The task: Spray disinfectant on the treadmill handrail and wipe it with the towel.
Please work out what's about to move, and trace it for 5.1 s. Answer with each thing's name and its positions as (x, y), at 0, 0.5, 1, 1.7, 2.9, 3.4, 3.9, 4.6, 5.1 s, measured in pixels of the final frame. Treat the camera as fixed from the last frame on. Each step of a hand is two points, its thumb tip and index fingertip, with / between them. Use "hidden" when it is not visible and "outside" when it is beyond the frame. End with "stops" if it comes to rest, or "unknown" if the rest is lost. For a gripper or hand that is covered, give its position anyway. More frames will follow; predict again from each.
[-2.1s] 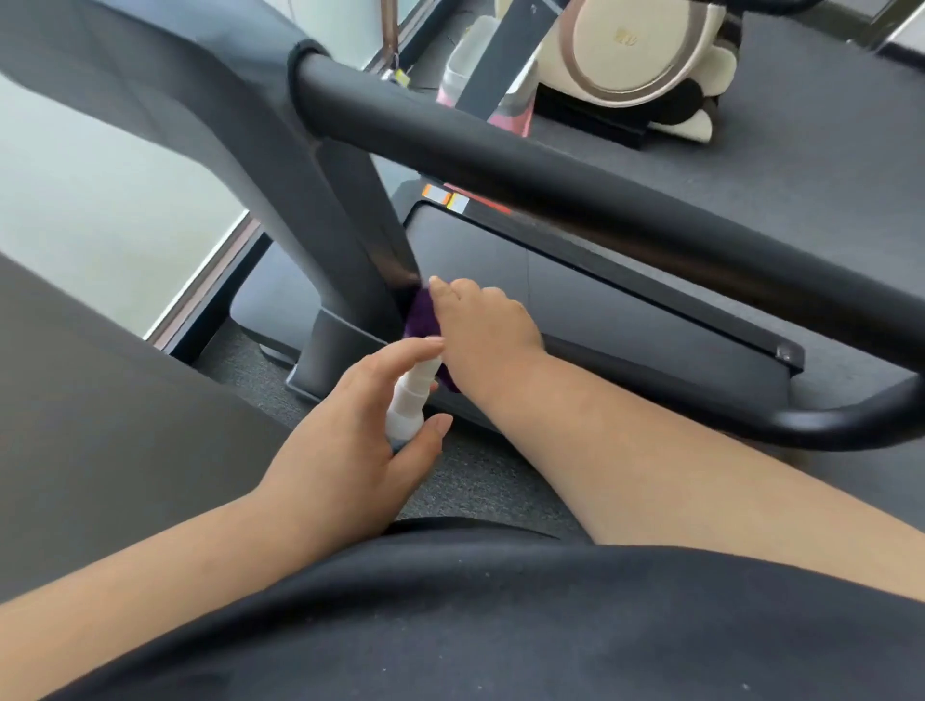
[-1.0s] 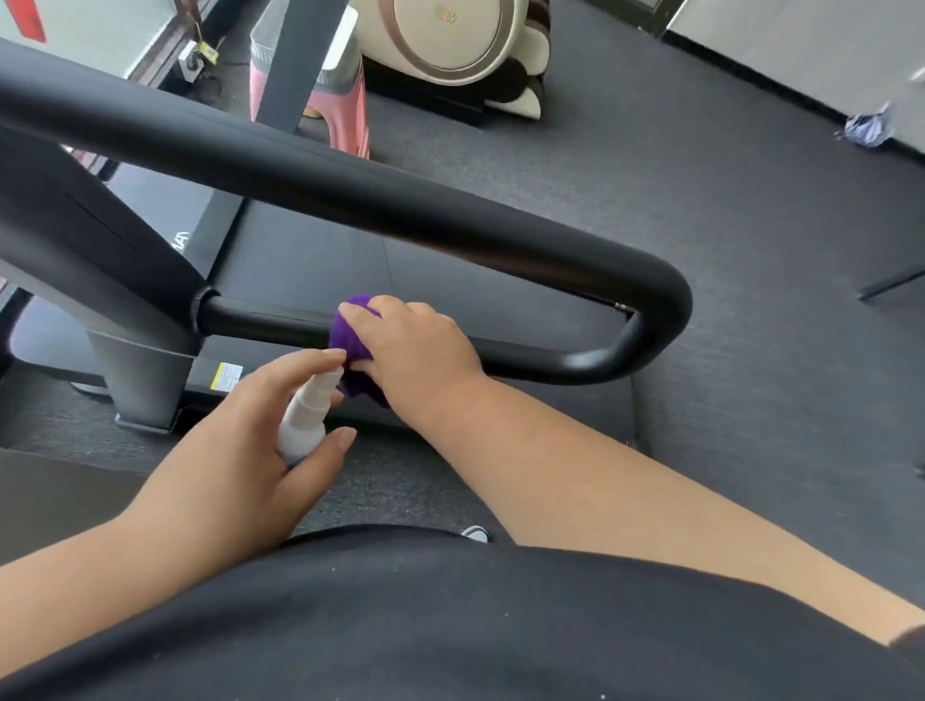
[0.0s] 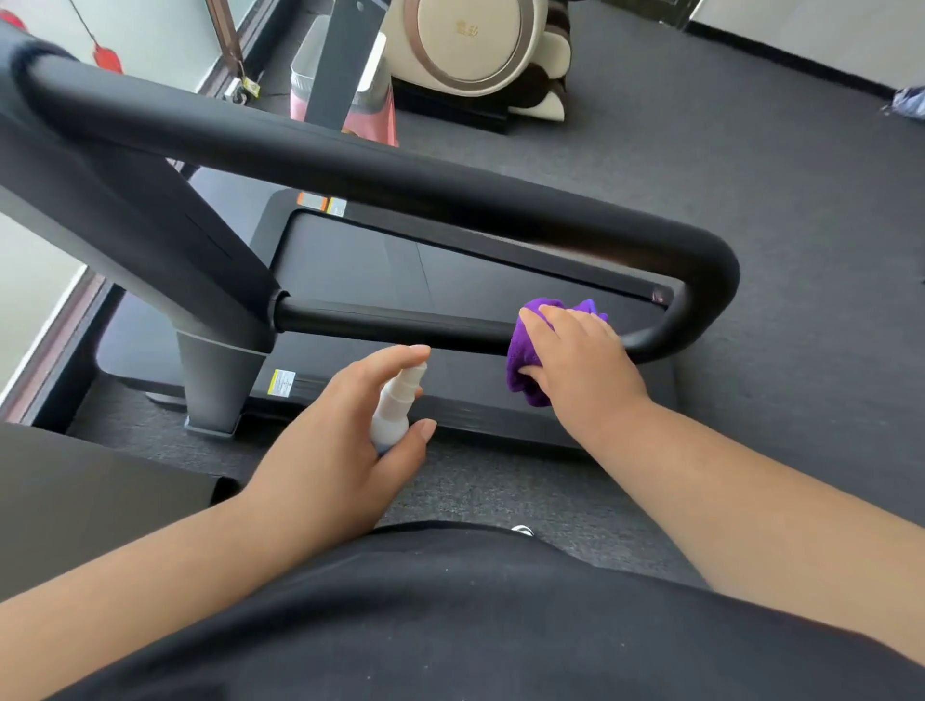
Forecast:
small white spray bottle: (392, 415) (285, 454) (251, 496) (414, 413) (317, 449) (484, 406) (395, 357) (227, 165) (444, 198)
purple towel: (536, 347) (388, 336) (287, 318) (546, 336) (401, 415) (538, 356) (522, 380) (358, 373) (489, 387)
left hand: (432, 435)/(435, 364) (332, 458)/(319, 385) (304, 496)/(281, 418) (455, 432)/(470, 363) (376, 465)/(369, 388) (511, 418)/(543, 343) (442, 361)/(431, 271) (267, 167)/(246, 89) (479, 207)/(475, 135)
right hand: (525, 369)/(532, 316) (379, 351)/(385, 290) (294, 335)/(280, 279) (547, 385)/(539, 325) (403, 424)/(387, 378) (525, 410)/(531, 349) (513, 381)/(483, 307) (336, 385)/(331, 313) (484, 398)/(453, 334)

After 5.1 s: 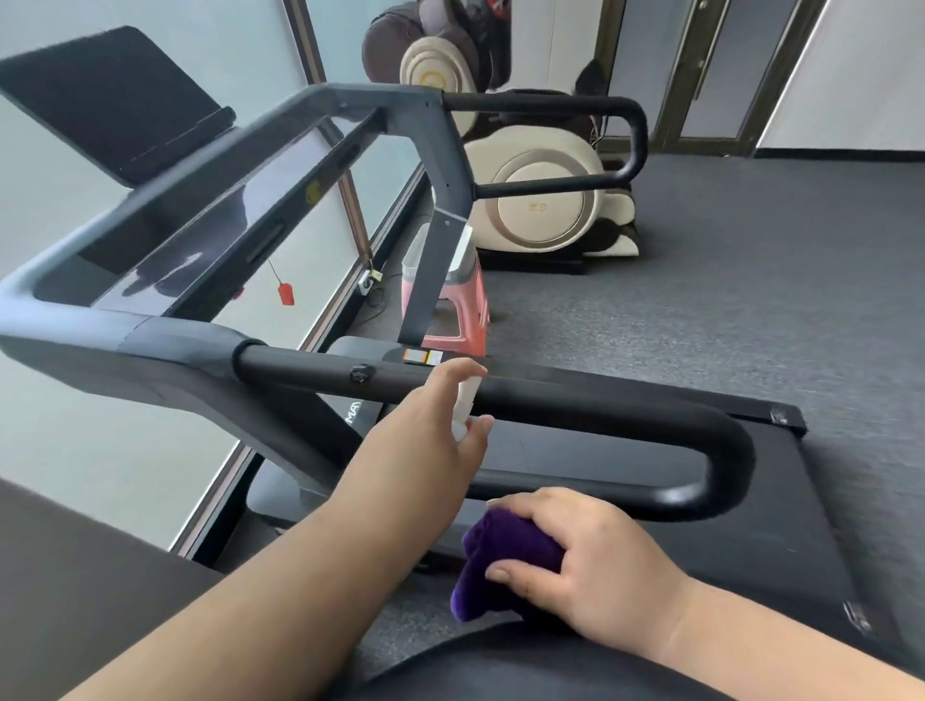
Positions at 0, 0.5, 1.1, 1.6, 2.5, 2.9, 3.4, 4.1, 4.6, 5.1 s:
small white spray bottle: (462, 409) (628, 424) (595, 507) (558, 502) (379, 482) (440, 516) (598, 515) (608, 568) (634, 563) (717, 573)
purple towel: (503, 556) (639, 589) (658, 612) (619, 599) (442, 571) (536, 573) (897, 492) (647, 449) (645, 446) (716, 469)
left hand: (489, 411)/(481, 366) (655, 425)/(647, 377) (617, 514)/(605, 461) (577, 507)/(565, 462) (396, 486)/(388, 443) (464, 526)/(457, 489) (637, 530)/(615, 518) (646, 570)/(626, 543) (677, 567)/(651, 547) (748, 580)/(732, 553)
right hand: (489, 570)/(481, 505) (633, 600)/(594, 533) (648, 617)/(615, 561) (605, 598)/(583, 553) (429, 565)/(432, 536) (535, 540)/(532, 519) outside (626, 442)/(622, 355) (629, 444)/(641, 352) (703, 462)/(712, 388)

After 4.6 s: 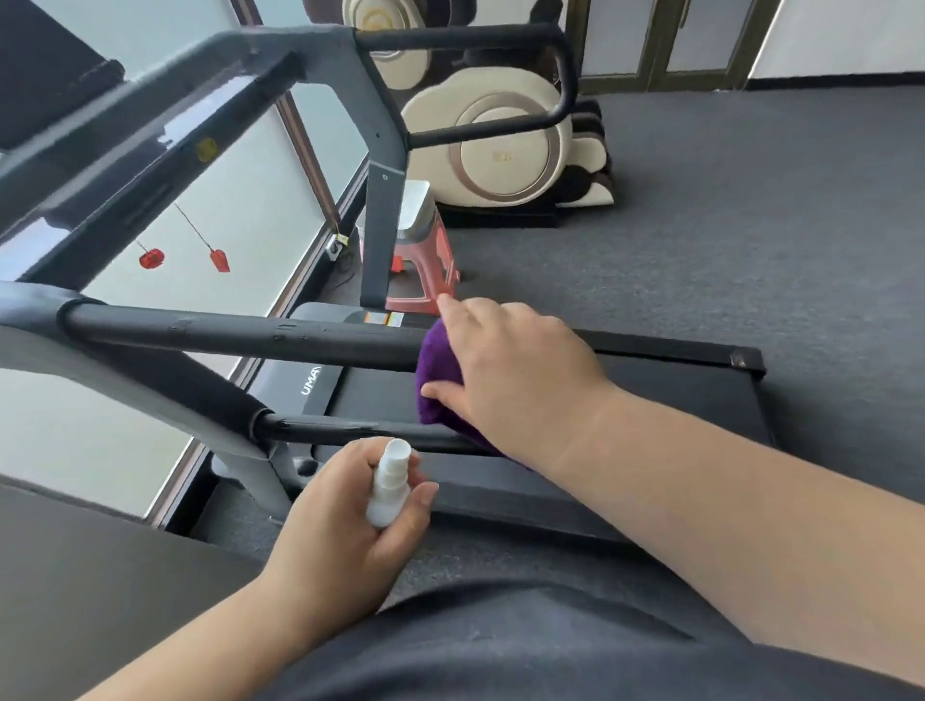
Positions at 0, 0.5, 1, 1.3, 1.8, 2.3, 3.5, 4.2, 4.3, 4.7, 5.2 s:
small white spray bottle: (389, 489) (472, 495) (487, 494) (471, 484) (393, 488) (269, 499) outside outside outside outside outside
purple towel: (444, 382) (520, 401) (541, 433) (497, 387) (382, 378) (304, 364) (115, 366) (119, 365) (117, 361) (125, 362) (134, 364)
left hand: (429, 491)/(415, 474) (506, 501)/(495, 477) (522, 499)/(508, 478) (504, 483)/(492, 468) (430, 480)/(413, 463) (304, 486)/(282, 468) outside outside outside outside (15, 444)/outside
right hand: (420, 380)/(447, 288) (500, 394)/(527, 322) (528, 430)/(581, 367) (479, 382)/(511, 304) (366, 395)/(374, 311) (311, 396)/(312, 294) (74, 350)/(112, 274) (63, 338)/(104, 288) (73, 338)/(111, 299) (71, 334)/(123, 301) (87, 337)/(139, 295)

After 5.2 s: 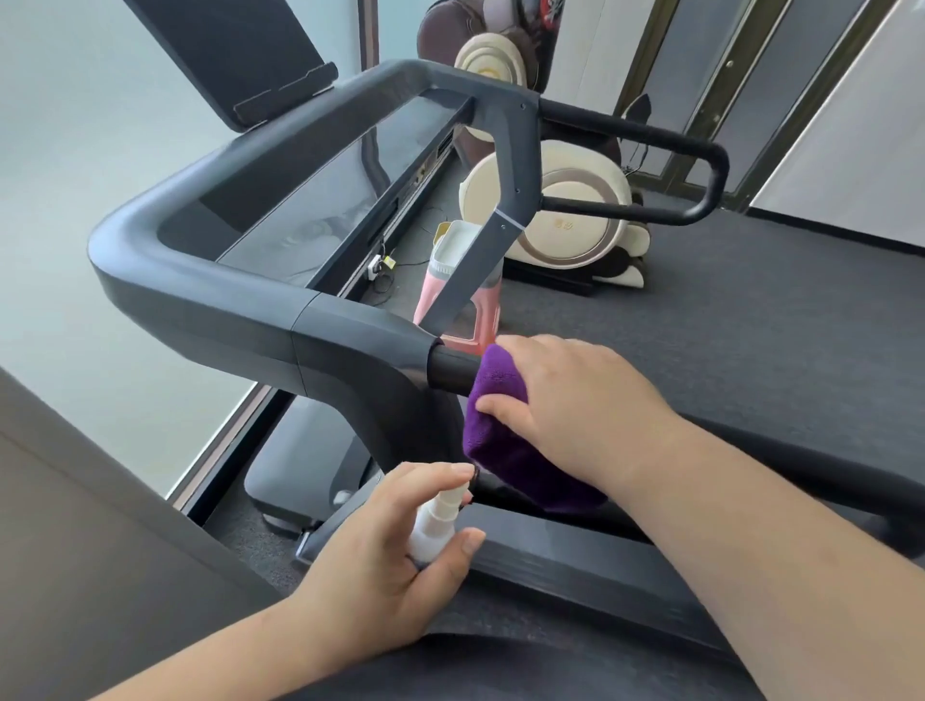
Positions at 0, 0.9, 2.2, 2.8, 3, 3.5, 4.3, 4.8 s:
small white spray bottle: (435, 526) (748, 612) outside (878, 685) (830, 660) (747, 630) (714, 645) (586, 609)
purple towel: (509, 431) (725, 488) (901, 537) (906, 613) (899, 640) (741, 546) (691, 550) (539, 514)
left hand: (475, 528)/(471, 459) (774, 610)/(787, 534) outside (898, 693)/(902, 615) (858, 674)/(854, 597) (774, 641)/(776, 566) (740, 650)/(736, 574) (610, 612)/(601, 541)
right hand: (478, 394)/(498, 349) (715, 459)/(703, 390) (923, 516)/outside outside outside (732, 552)/(743, 500) (679, 580)/(686, 502) (529, 513)/(537, 463)

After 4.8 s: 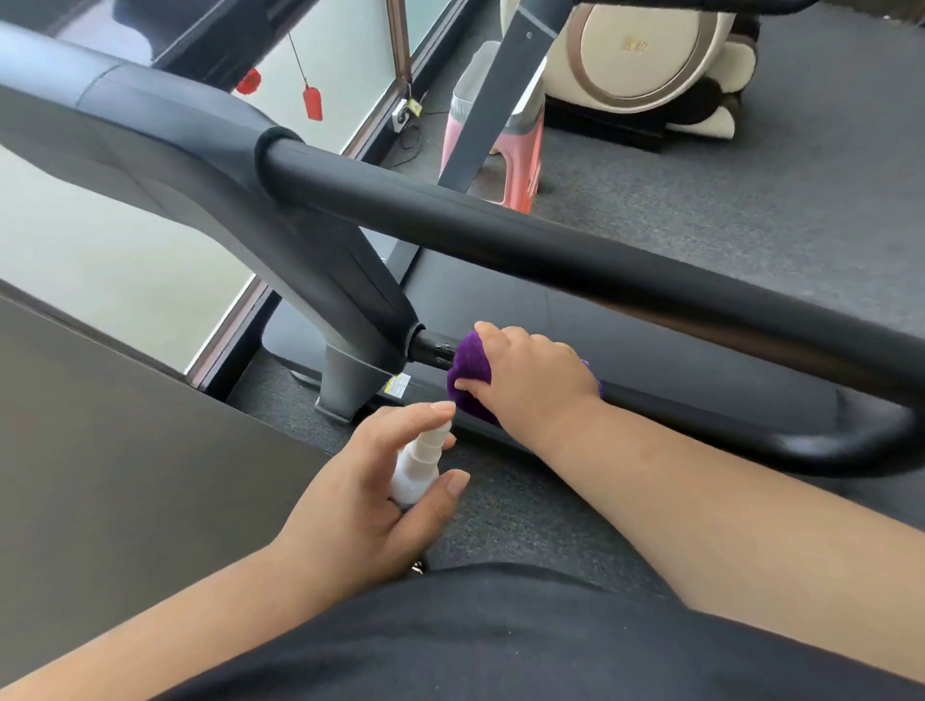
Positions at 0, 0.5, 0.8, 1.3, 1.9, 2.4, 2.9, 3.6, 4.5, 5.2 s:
small white spray bottle: (416, 468) (366, 430) (319, 410) (280, 385) (254, 365) (270, 349) (267, 347) (483, 397) (515, 476) (433, 441)
purple towel: (473, 376) (433, 357) (464, 371) (464, 382) (450, 373) (435, 368) (418, 348) (617, 399) (608, 454) (717, 332)
left hand: (459, 475)/(447, 395) (406, 437)/(393, 369) (364, 420)/(349, 348) (322, 396)/(311, 325) (302, 381)/(289, 302) (318, 367)/(304, 288) (314, 371)/(305, 286) (523, 433)/(539, 342) (557, 516)/(586, 415) (486, 465)/(504, 373)
right hand: (457, 373)/(482, 321) (423, 372)/(440, 319) (456, 345)/(466, 318) (453, 355)/(467, 357) (432, 367)/(448, 350) (417, 332)/(446, 334) (377, 356)/(416, 318) (599, 429)/(603, 361) (616, 429)/(667, 371) (608, 333)/(691, 252)

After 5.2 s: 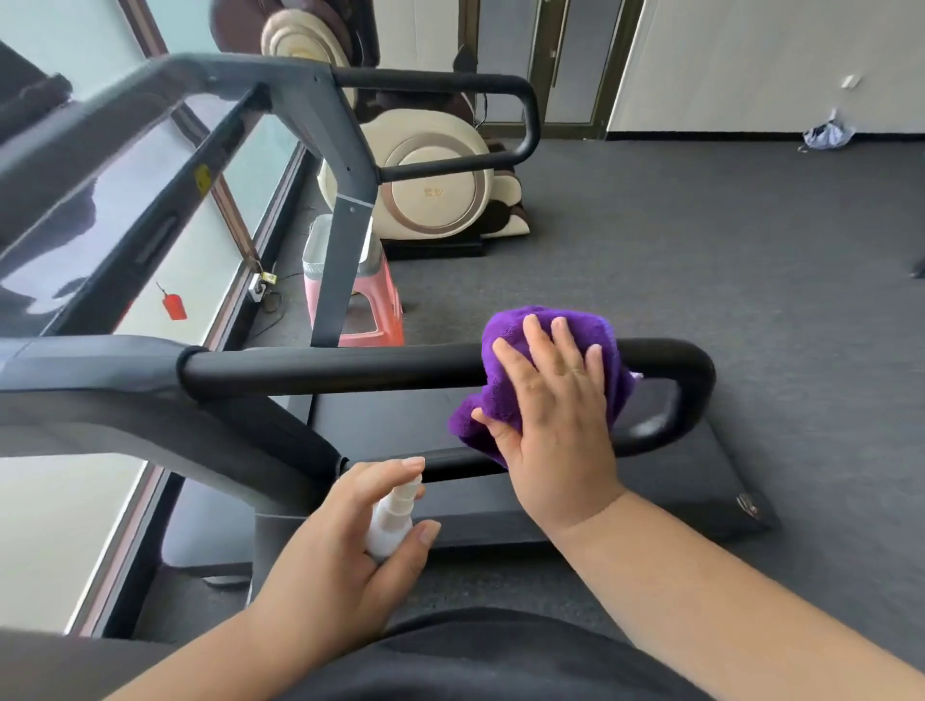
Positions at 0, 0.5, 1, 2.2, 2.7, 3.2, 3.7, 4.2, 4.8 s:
small white spray bottle: (390, 523) (225, 560) (266, 545) (332, 520) (350, 534) (264, 558) (284, 546) (266, 557) (325, 538)
purple towel: (542, 376) (276, 381) (401, 481) (596, 446) (564, 472) (461, 472) (465, 478) (481, 464) (431, 470)
left hand: (434, 526)/(420, 452) (279, 550)/(252, 478) (312, 542)/(303, 478) (371, 535)/(358, 461) (386, 550)/(372, 470) (312, 567)/(294, 490) (332, 555)/(318, 480) (311, 568)/(297, 492) (364, 553)/(359, 478)
right hand: (482, 402)/(505, 336) (232, 427)/(201, 365) (399, 452)/(415, 403) (563, 466)/(566, 431) (553, 468)/(559, 442) (425, 477)/(435, 436) (448, 488)/(444, 436) (455, 486)/(463, 438) (425, 491)/(413, 441)

